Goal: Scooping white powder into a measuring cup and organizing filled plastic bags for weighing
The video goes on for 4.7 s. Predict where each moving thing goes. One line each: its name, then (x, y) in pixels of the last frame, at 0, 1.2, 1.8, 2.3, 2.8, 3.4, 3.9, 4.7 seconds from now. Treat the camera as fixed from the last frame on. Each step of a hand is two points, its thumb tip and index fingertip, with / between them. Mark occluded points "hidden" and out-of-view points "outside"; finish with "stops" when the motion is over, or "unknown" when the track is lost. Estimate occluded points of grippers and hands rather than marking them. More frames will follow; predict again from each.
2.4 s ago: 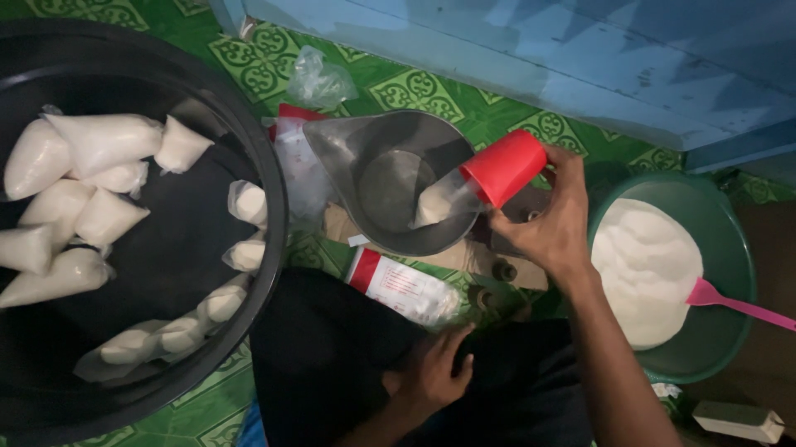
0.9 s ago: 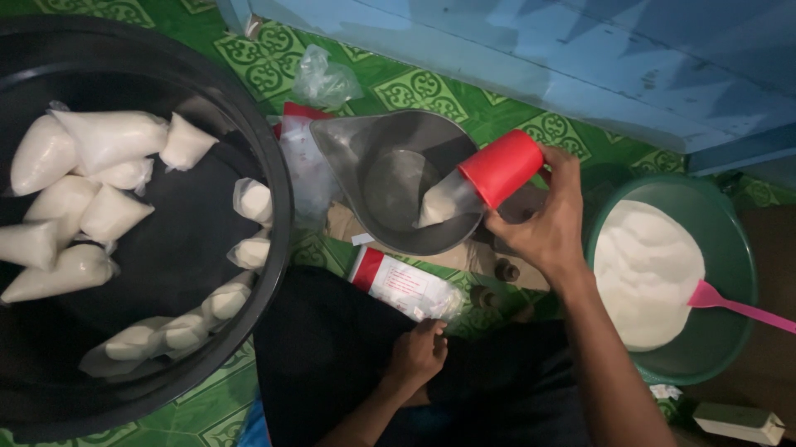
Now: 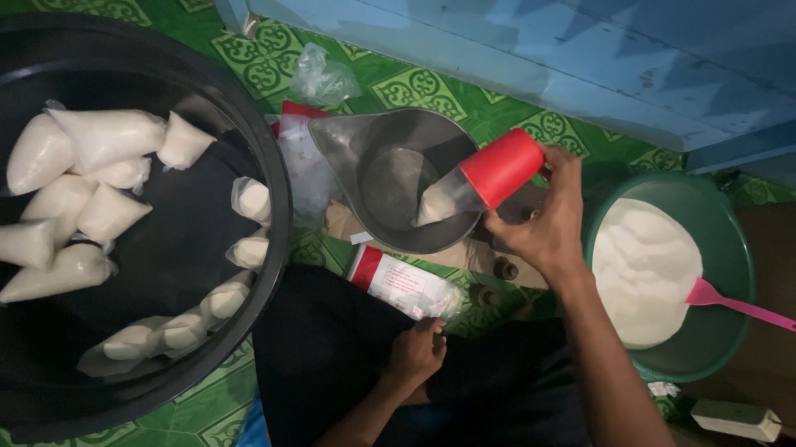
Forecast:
red plastic measuring cup: (502, 168) (543, 189) (673, 294) (619, 289) stops
open clear plastic bag of white powder: (443, 201) (443, 201) (443, 201) (443, 201) (443, 201) (454, 180) (450, 188) (452, 191)
left hand: (442, 339)/(444, 325) (438, 336)/(443, 326) (434, 338)/(438, 327) (434, 338)/(441, 325) (479, 320)/(485, 314) (446, 213)/(463, 176) (436, 223)/(448, 204) (451, 222)/(443, 216)
right hand: (491, 204)/(534, 148) (559, 206)/(562, 182) (660, 295)/(673, 302) (655, 310)/(668, 284) (657, 271)/(673, 255) (466, 187)/(467, 165) (474, 173)/(480, 166) (465, 171)/(464, 161)

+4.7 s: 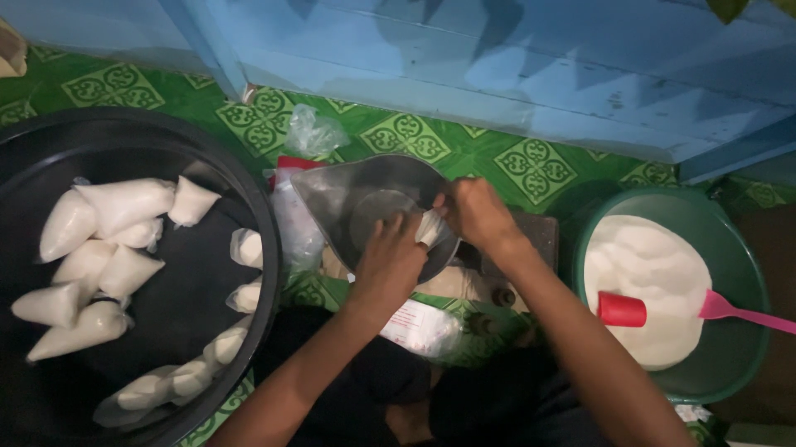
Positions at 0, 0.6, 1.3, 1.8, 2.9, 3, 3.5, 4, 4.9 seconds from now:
red plastic measuring cup: (621, 310) (621, 310) (621, 310) (621, 310) (661, 294) (654, 295) (655, 297) (681, 304) (665, 266)
left hand: (426, 257)/(418, 252) (441, 253)/(430, 235) (444, 263)/(439, 232) (527, 432)/(525, 386) (482, 414)/(499, 412) (483, 415)/(499, 411) (482, 416)/(496, 413) (483, 416)/(498, 412) outside/(501, 401)
right hand: (440, 208)/(440, 198) (452, 221)/(456, 191) (454, 209)/(460, 184) (498, 258)/(515, 215) (644, 296)/(686, 299) (636, 292)/(672, 297) (673, 302)/(673, 302) (697, 316)/(709, 305) (687, 284)/(700, 263)

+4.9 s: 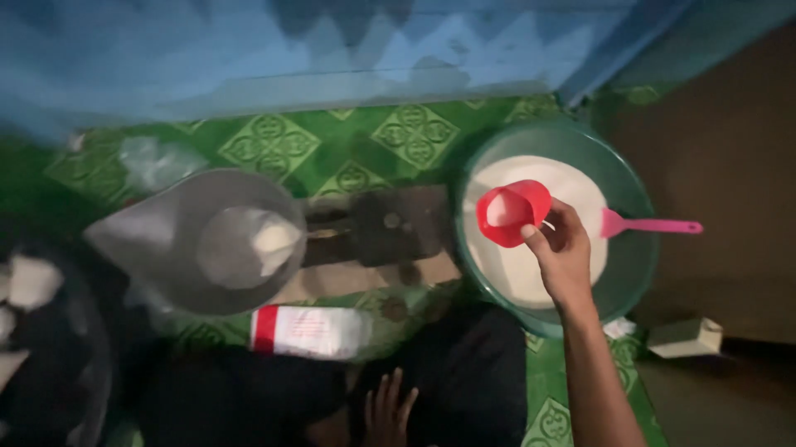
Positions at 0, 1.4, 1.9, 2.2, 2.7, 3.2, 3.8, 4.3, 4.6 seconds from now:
red plastic measuring cup: (514, 211) (283, 205) (277, 207) stops
left hand: (438, 442)/(414, 386) (326, 390)/(330, 377) stops
right hand: (526, 227)/(540, 200) (271, 247)/(292, 188) (265, 247)/(283, 190) (263, 248)/(280, 191) stops

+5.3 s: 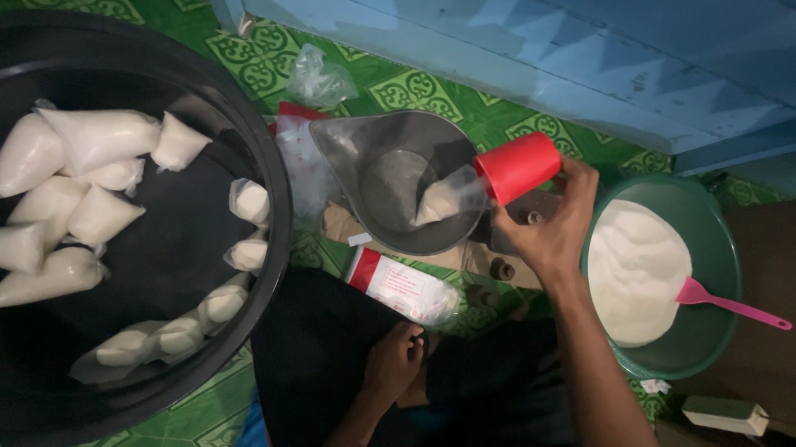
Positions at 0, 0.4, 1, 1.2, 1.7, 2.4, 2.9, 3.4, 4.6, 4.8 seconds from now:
red plastic measuring cup: (517, 168) (513, 170) (508, 172) (510, 171) (544, 181) (697, 299) (624, 298) (615, 299) stops
left hand: (420, 342)/(422, 334) (420, 342)/(422, 334) (420, 343)/(423, 333) (420, 341)/(422, 332) (418, 342)/(422, 335) (417, 340)/(423, 332) (404, 335)/(409, 326) (423, 344)/(426, 332) (436, 222)/(430, 178) (431, 227)/(426, 177)
right hand: (498, 202)/(555, 158) (494, 204)/(551, 159) (487, 205)/(544, 159) (488, 204)/(544, 161) (552, 197)/(559, 178) (676, 298)/(679, 309) (612, 294)/(622, 305) (671, 307)/(691, 302) (458, 178)/(463, 177) (461, 183)/(461, 183)

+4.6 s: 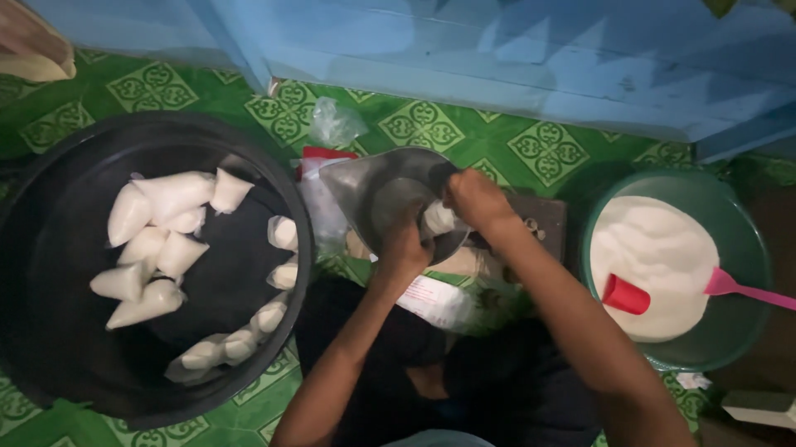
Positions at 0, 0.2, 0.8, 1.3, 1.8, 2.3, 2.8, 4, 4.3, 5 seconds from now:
open clear plastic bag of white powder: (438, 219) (444, 224) (446, 209) (439, 217) (444, 217) (451, 221) (449, 208) (452, 217) stops
left hand: (432, 239)/(423, 203) (429, 244)/(420, 202) (452, 227)/(435, 191) (443, 231)/(433, 214) (445, 236)/(438, 231) (467, 248)/(449, 222) (457, 211)/(437, 182) (448, 216)/(439, 181) (441, 285)/(436, 257) (417, 355)/(418, 362)
right hand: (452, 199)/(457, 197) (451, 204)/(452, 204) (461, 187)/(459, 178) (445, 195)/(440, 189) (450, 196)/(443, 194) (474, 196)/(465, 186) (466, 205)/(472, 198) (474, 209)/(493, 193) (493, 222)/(488, 209) (650, 289)/(674, 292)

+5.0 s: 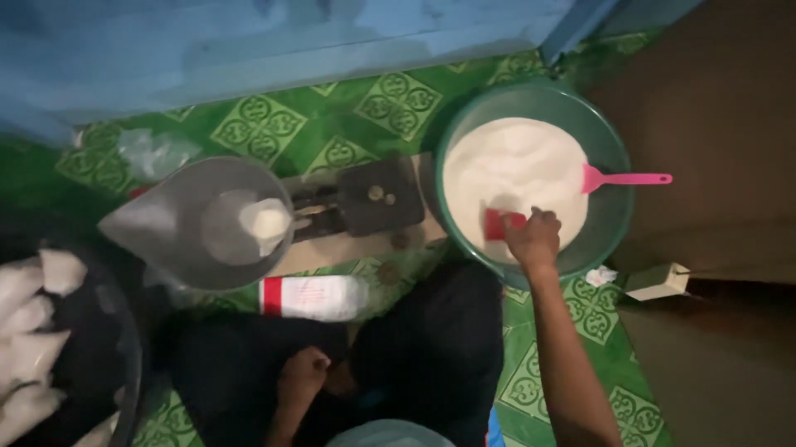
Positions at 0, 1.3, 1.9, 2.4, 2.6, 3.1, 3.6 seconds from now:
red plastic measuring cup: (504, 225) (502, 162) (504, 198) (520, 197) (527, 196) (540, 194) (545, 192)
left hand: (324, 358)/(328, 364) (343, 333)/(337, 369) stops
right hand: (506, 216)/(533, 210) (490, 185)/(518, 151) (485, 202)/(512, 197) (532, 199)/(535, 197) (542, 198)/(543, 197) (524, 209)/(561, 186) (542, 194)/(568, 191)

